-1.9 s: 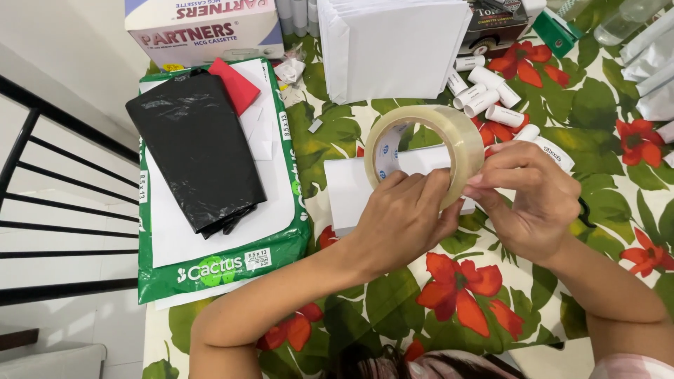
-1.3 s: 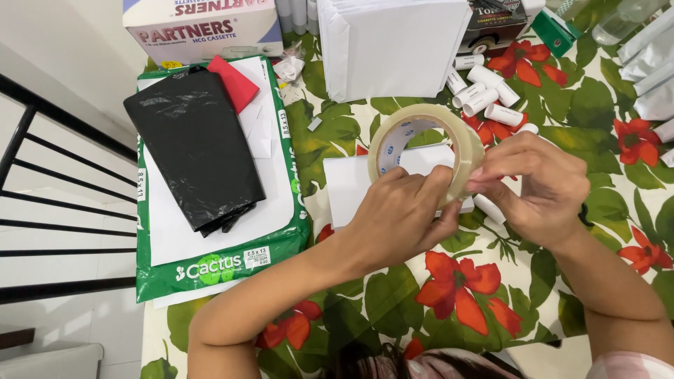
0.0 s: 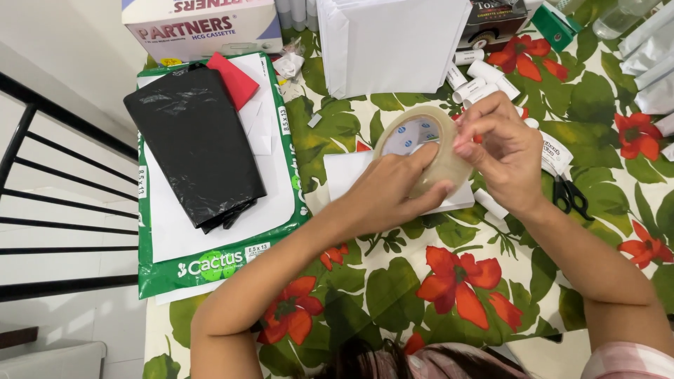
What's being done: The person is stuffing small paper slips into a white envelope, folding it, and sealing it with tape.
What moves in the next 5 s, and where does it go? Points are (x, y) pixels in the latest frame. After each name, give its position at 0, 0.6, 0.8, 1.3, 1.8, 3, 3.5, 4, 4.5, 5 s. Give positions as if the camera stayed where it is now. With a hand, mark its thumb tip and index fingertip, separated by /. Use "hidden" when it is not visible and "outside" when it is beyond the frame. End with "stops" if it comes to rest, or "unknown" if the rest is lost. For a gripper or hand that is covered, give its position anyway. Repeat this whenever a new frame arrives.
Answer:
roll of clear tape: (424, 154) (430, 147) (430, 150) (432, 134) (414, 90) (411, 116) (418, 121) (434, 117) (519, 129) (521, 139)
black-handled scissors: (564, 187) (564, 187) (564, 187) (564, 187) (564, 187) (564, 187) (564, 187) (564, 187) (573, 193) (612, 228)
left hand: (452, 189)/(440, 170) (446, 181)/(440, 153) (441, 184)/(442, 152) (455, 165)/(436, 119) (451, 96)/(422, 79) (417, 53)/(415, 50) (424, 60)/(427, 60) (463, 38)/(460, 48) (553, 64)/(555, 69) (547, 82)/(559, 83)
right hand: (454, 144)/(455, 143) (464, 114)/(492, 91) (449, 126)/(494, 64) (452, 82)/(480, 12) (448, 36)/(438, 45) (437, 52)/(395, 4) (443, 48)/(422, 16) (583, 60)/(592, 50) (577, 210)/(589, 185) (630, 253)/(639, 237)

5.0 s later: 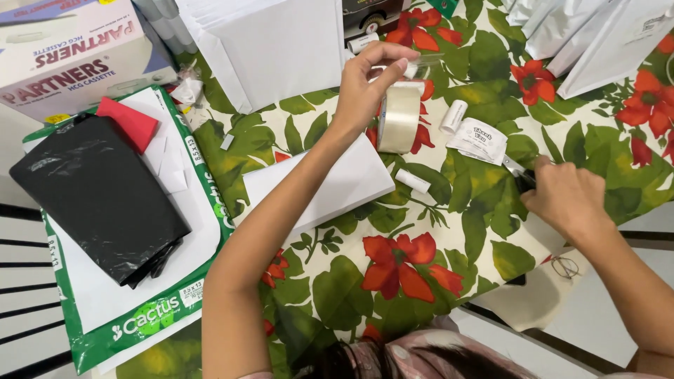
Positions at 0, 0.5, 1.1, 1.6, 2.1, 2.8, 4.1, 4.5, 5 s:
black-handled scissors: (521, 175) (568, 169) (509, 85) (478, 71) (479, 71) (482, 72) (483, 77) (482, 77) (529, 45)
strip of clear tape: hidden hidden hidden hidden hidden (414, 25) outside (393, 4) (394, 11)
white thank-you slip: (484, 144) (497, 165) stops
left hand: (404, 61)/(415, 59) (401, 65)/(412, 60) (392, 76)/(409, 58) (392, 75)/(409, 57) (393, 75)/(409, 61) (407, 73)/(403, 27) (402, 61)/(377, 3) (403, 76)/(349, 4) (409, 117)/(383, 18)
right hand: (539, 195)/(545, 177) (592, 180)/(582, 159) (538, 121)/(520, 68) (507, 97)/(484, 57) (514, 92)/(486, 56) (517, 85)/(492, 59) (514, 91)/(487, 66) (512, 87)/(491, 63) (520, 74)/(547, 39)

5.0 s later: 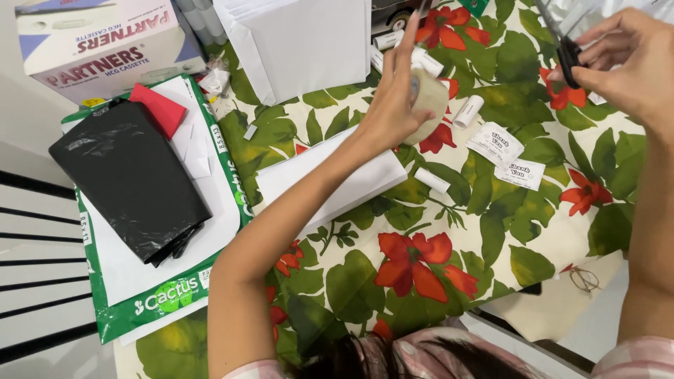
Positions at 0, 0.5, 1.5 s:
roll of clear tape: (423, 105) (340, 89) (317, 113)
black-handled scissors: (562, 47) (525, 100) (488, 121)
strip of clear tape: (424, 8) (395, 29) (355, 112)
left hand: (432, 117)/(413, 16) (327, 92)/(383, 44) (334, 142)/(307, 82)
right hand: (550, 78)/(582, 42) (543, 117)/(545, 112) (373, 105)/(378, 103)

